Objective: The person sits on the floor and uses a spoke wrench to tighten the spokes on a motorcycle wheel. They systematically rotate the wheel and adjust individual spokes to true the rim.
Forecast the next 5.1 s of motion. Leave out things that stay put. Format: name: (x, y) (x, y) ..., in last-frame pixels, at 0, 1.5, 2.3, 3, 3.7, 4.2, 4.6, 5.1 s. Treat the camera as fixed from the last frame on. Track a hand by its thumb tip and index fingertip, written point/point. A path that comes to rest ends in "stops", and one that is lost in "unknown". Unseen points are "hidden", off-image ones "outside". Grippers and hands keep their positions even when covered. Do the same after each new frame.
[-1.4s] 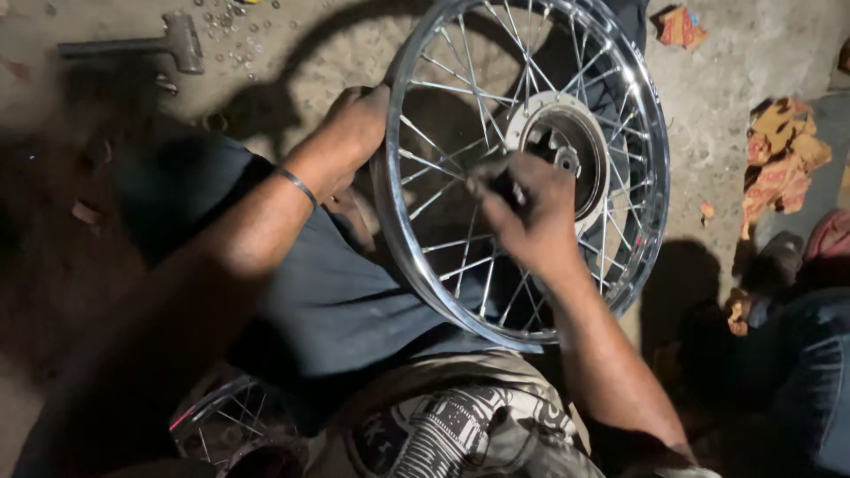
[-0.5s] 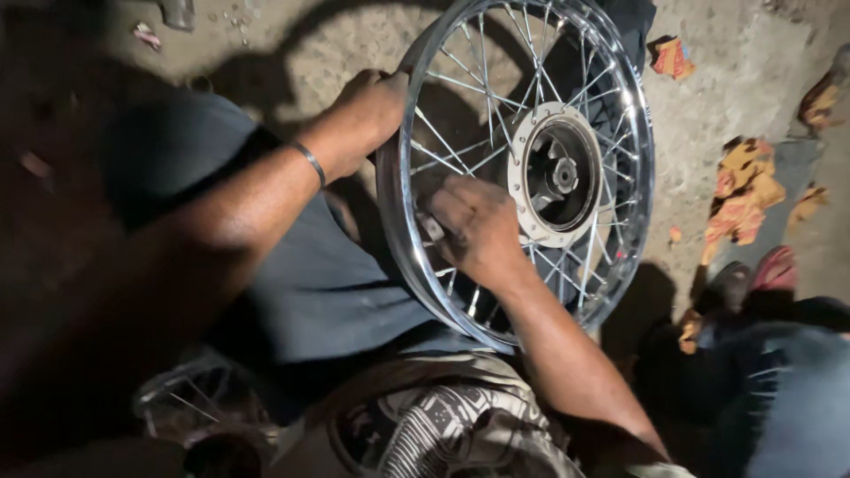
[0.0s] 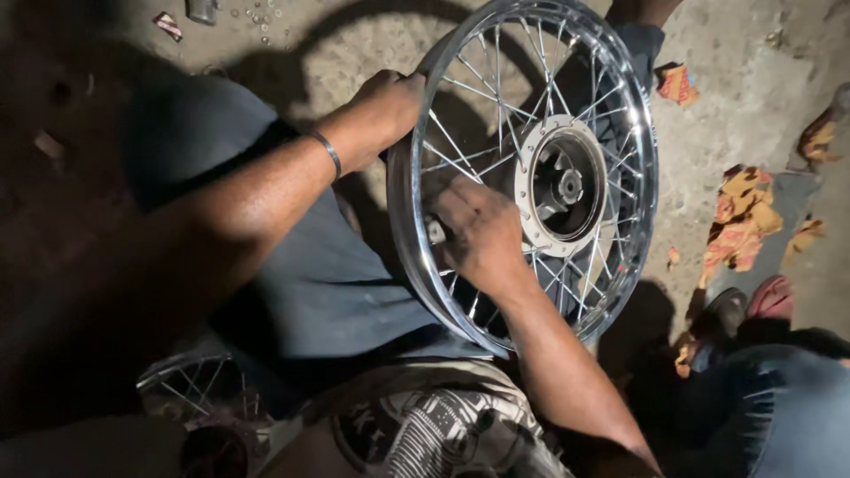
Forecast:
small metal spoke wrench: (437, 231) (451, 203) (431, 159) (432, 156) (482, 149) (426, 159) (428, 166) (442, 173)
left hand: (418, 81)/(416, 112) outside/(461, 17) (454, 3)/(452, 23) (453, 8)/(451, 29) (449, 13)/(446, 35) stops
right hand: (438, 232)/(435, 201) (449, 212)/(447, 165) (417, 178)/(425, 158) (415, 180)/(419, 157) (488, 154)/(468, 160) (417, 178)/(432, 166) (419, 176)/(433, 155) (436, 192)/(430, 159)

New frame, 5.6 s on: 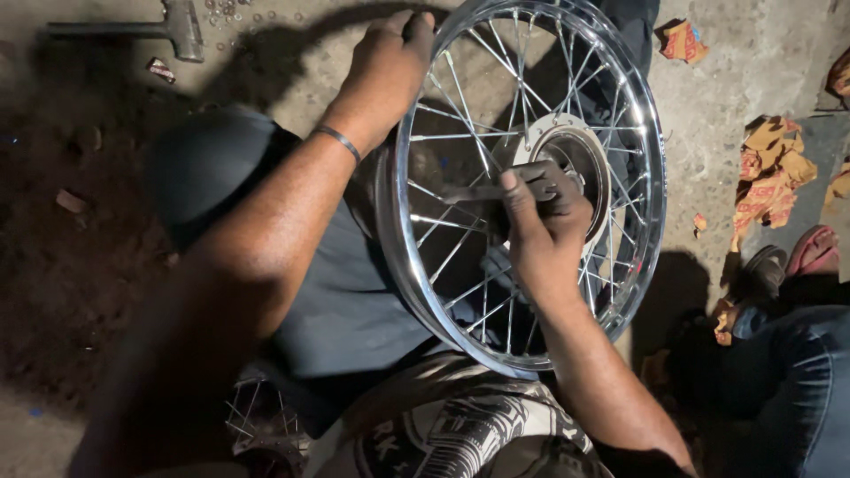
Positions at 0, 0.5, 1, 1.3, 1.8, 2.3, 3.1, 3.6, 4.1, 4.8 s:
small metal spoke wrench: (486, 193) (460, 182) (495, 218) (475, 136) (447, 252) (424, 174) (422, 175) (423, 173) (500, 173) (422, 223)
right hand: (501, 180)/(499, 194) (471, 163)/(472, 176) (463, 207)/(477, 211) (465, 127)/(445, 153) (423, 244)/(445, 227) (416, 194)/(418, 183) (413, 193)/(408, 156) (420, 197)/(410, 157) (484, 188)/(474, 155) (431, 241)/(419, 189)

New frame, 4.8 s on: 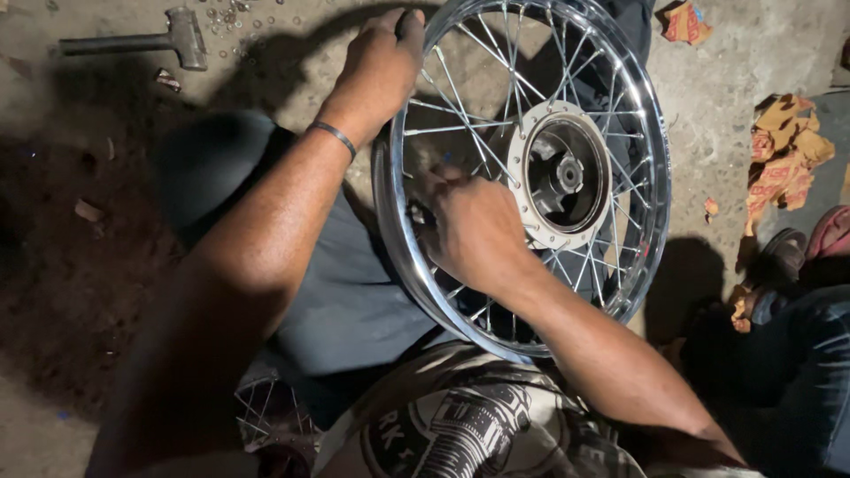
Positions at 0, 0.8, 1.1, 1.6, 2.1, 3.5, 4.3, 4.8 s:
small metal spoke wrench: (421, 215) (422, 208) (423, 213) (433, 210) (431, 246) (427, 245) (423, 241) (632, 206)
left hand: (414, 15)/(413, 26) (418, 13)/(419, 33) (416, 15)/(415, 35) (413, 12)/(412, 29) (411, 12)/(408, 28) (411, 16)/(407, 28) (410, 23)/(406, 40) (412, 101)/(379, 116)
right hand: (431, 232)/(416, 181) (434, 224)/(417, 171) (427, 225)/(412, 172) (438, 229)/(437, 189) (436, 258)/(420, 221) (449, 257)/(422, 219) (432, 254)/(419, 213) (621, 196)/(637, 210)

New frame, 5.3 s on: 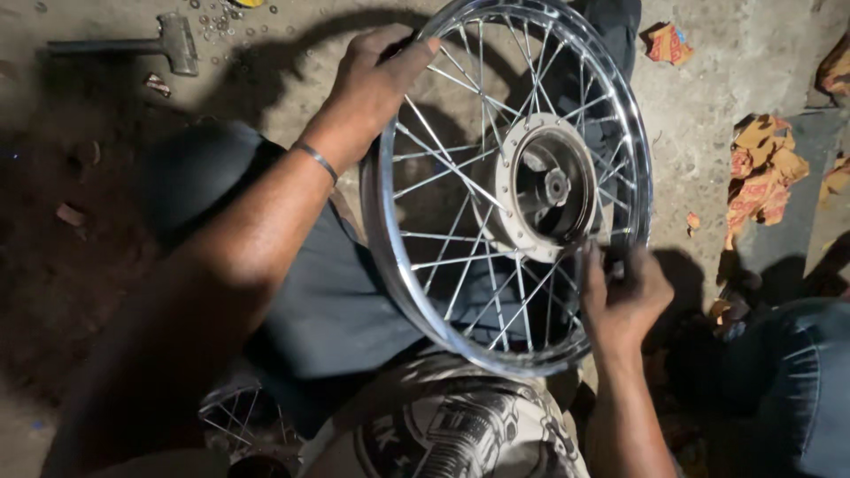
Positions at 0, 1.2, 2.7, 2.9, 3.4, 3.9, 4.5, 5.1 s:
small metal spoke wrench: (608, 262) (409, 212) (416, 234) (414, 230) (411, 232) (644, 211) (620, 242) (425, 189)
left hand: (435, 44)/(421, 62) (434, 24)/(403, 24) (425, 43)/(416, 40) (425, 40)/(416, 40) (425, 47)/(425, 42) (389, 121)/(375, 136) (455, 51)/(444, 65) (453, 57)/(439, 62)
right hand: (592, 242)/(595, 249) (417, 217)/(406, 181) (405, 247)/(406, 212) (417, 250)/(408, 210) (414, 252)/(416, 223) (627, 186)/(637, 203) (598, 235)/(596, 223) (420, 211)/(431, 181)

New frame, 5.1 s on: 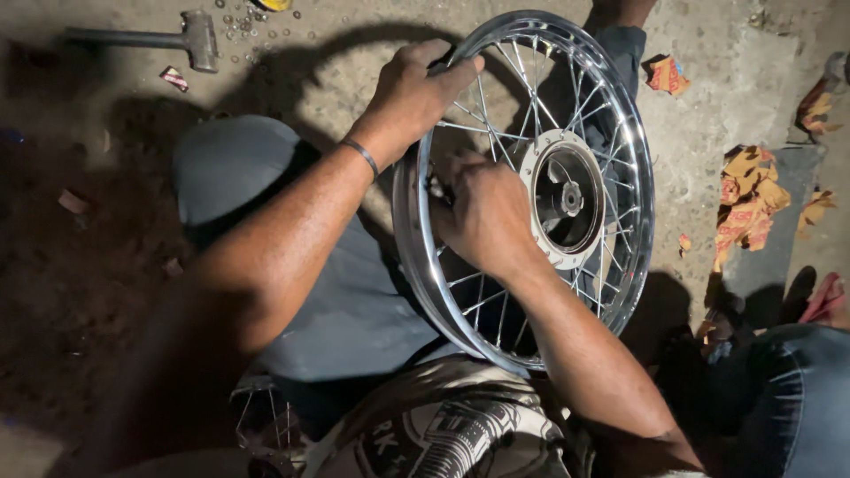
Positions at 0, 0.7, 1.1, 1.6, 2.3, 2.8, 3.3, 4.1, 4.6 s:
chrome spoked motorcycle wheel: (530, 194) (529, 194) (532, 195) (533, 195) (533, 194) (529, 203) (525, 213) (542, 204) (541, 204)
small metal spoke wrench: (440, 191) (439, 196) (444, 193) (443, 189) (440, 192) (623, 237) (601, 289) (461, 120) (456, 124)
left hand: (476, 65)/(460, 71) (473, 69)/(450, 80) (475, 68)/(455, 74) (474, 67)/(456, 73) (470, 70)/(458, 68) (433, 149)/(406, 163) (445, 55)/(433, 110) (448, 65)/(433, 107) (451, 64)/(432, 98)
right hand: (433, 213)/(446, 184) (436, 216)/(427, 177) (436, 211)/(444, 163) (435, 210)/(445, 166) (431, 209)/(436, 172) (614, 230)/(622, 240) (597, 271)/(592, 277) (454, 146)/(456, 135) (454, 151)/(460, 139)

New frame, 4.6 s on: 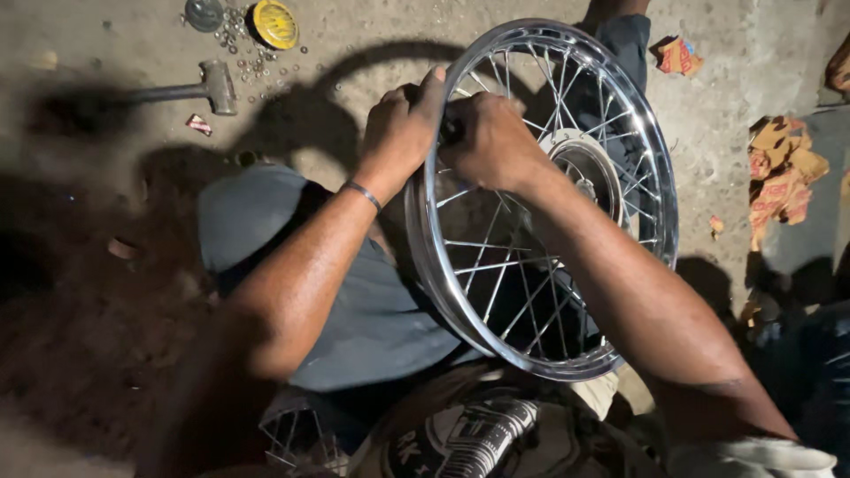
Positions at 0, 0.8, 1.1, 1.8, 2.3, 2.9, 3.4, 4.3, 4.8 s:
small metal spoke wrench: (450, 130) (441, 171) (442, 171) (442, 178) (444, 176) (438, 179) (455, 212) (448, 218) (445, 214)
left hand: (438, 72)/(426, 107) (430, 74)/(421, 111) (430, 74)/(421, 112) (431, 73)/(414, 110) (430, 74)/(408, 117) (428, 76)/(412, 117) stops
right hand: (452, 158)/(457, 144) (446, 187)/(433, 158) (439, 185)/(443, 165) (436, 187)/(444, 171) (444, 190)/(443, 162) (433, 187)/(428, 157) (439, 219)/(446, 193) (446, 223)/(439, 190) (443, 223)/(438, 188)

